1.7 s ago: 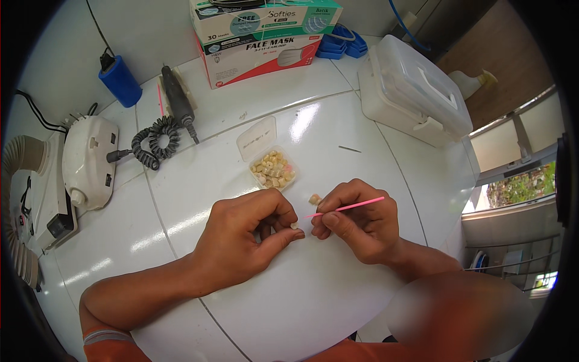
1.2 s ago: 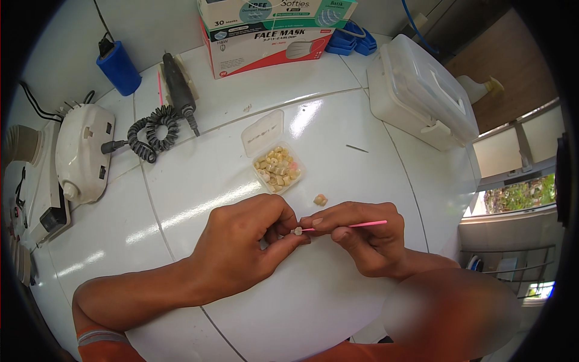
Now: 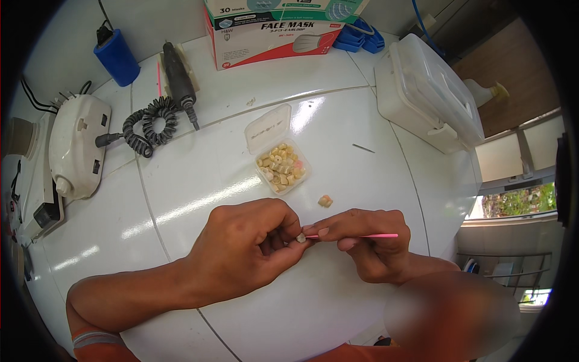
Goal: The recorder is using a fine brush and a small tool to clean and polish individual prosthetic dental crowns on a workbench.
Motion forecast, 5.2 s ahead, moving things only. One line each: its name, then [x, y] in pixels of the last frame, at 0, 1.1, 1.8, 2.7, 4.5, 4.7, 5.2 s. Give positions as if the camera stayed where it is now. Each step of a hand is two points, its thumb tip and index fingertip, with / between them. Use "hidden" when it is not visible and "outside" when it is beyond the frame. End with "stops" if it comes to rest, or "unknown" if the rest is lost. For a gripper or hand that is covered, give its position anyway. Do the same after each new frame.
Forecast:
right hand: [331, 239]/[320, 234] [347, 237]/[320, 242] [321, 237]/[314, 230] stops

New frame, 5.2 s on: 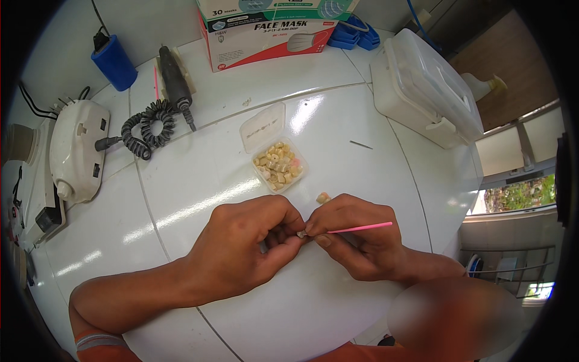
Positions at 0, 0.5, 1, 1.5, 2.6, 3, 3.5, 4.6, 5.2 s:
pink micro brush: [350, 230] [351, 228] [351, 231] [349, 240] [350, 236] [371, 220] [362, 122] stops
thin metal dental bur: [361, 144] [361, 144] [361, 144] [361, 144] [361, 144] [361, 144] [361, 144] [379, 137] [361, 212]
right hand: [322, 235]/[314, 232] [323, 236]/[314, 234] [319, 235]/[313, 232] [318, 238]/[311, 233] [318, 239]/[312, 232] [335, 226]/[331, 222] [380, 138]/[376, 124] [385, 152]/[386, 145] [351, 218]/[348, 211]

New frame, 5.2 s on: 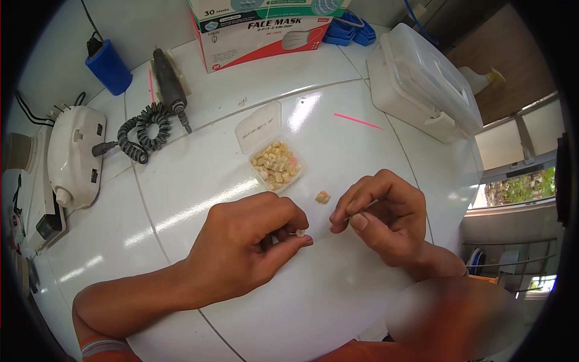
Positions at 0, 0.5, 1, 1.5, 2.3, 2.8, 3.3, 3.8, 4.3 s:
thin metal dental bur: [360, 210] [329, 236] [314, 240] stops
small ivory dental crown: [300, 233] [303, 239] [301, 243] stops
right hand: [351, 216]/[347, 209] [330, 244]/[329, 234] [327, 243]/[320, 237] [327, 249]/[320, 240] [327, 247]/[320, 241] [323, 245]/[328, 244] [329, 244]/[321, 239] stops

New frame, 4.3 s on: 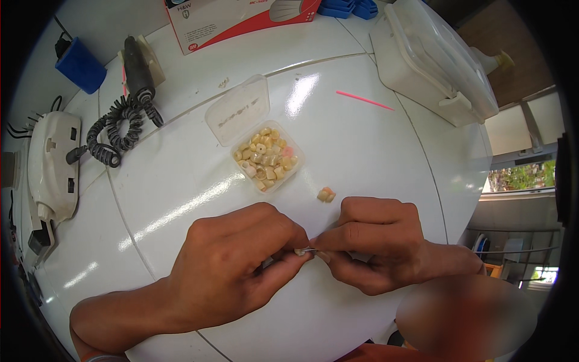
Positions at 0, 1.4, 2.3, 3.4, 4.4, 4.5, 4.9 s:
thin metal dental bur: [316, 250] [321, 237] [321, 235] [315, 235] [315, 241] [317, 234] [314, 239]
small ivory dental crown: [300, 252] [296, 230] [299, 234] [299, 237] stops
left hand: [297, 257]/[294, 247] [300, 240]/[291, 228] [298, 245]/[294, 230] stops
right hand: [332, 248]/[322, 247] [331, 239]/[339, 232] [327, 239]/[333, 234] [327, 240]/[327, 236] stops

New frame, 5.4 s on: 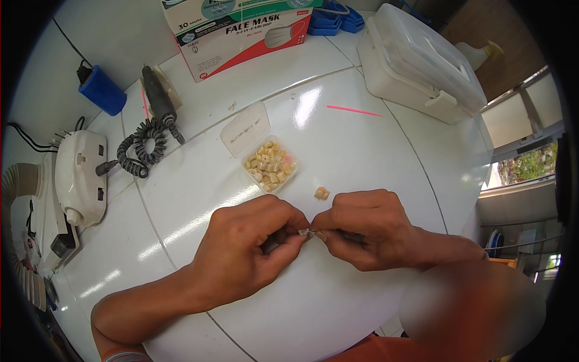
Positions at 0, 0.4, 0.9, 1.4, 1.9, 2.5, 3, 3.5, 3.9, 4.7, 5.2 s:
thin metal dental bur: [315, 232] [315, 232] [326, 224] [316, 233] [315, 235] [317, 232] [315, 234] [315, 235] [314, 234] [317, 236] [318, 239]

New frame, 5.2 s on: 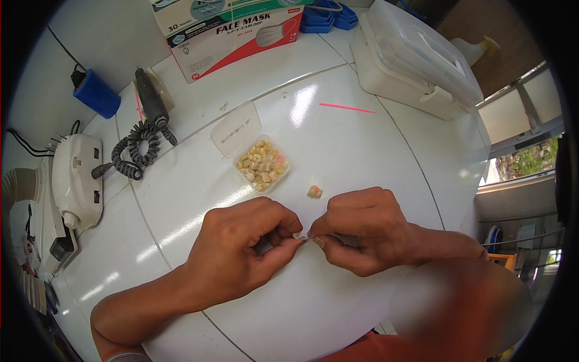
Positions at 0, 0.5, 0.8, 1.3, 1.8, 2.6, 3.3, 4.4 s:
thin metal dental bur: [311, 239] [351, 145] [350, 132] [345, 137] [338, 142] [333, 155] stops
small ivory dental crown: [298, 235] [294, 213] [294, 208] [296, 205] [298, 209] [298, 218] stops
left hand: [296, 241]/[289, 230] [292, 224]/[288, 212] [292, 218]/[286, 206] [294, 213]/[288, 207] [295, 214]/[290, 214] [295, 231]/[289, 217] [295, 233]/[289, 220] [292, 231]/[296, 218]
right hand: [326, 235]/[325, 233] [350, 152]/[345, 147] [344, 140]/[344, 135] [338, 144]/[339, 139] [333, 150]/[334, 141] [332, 166]/[328, 153] stops

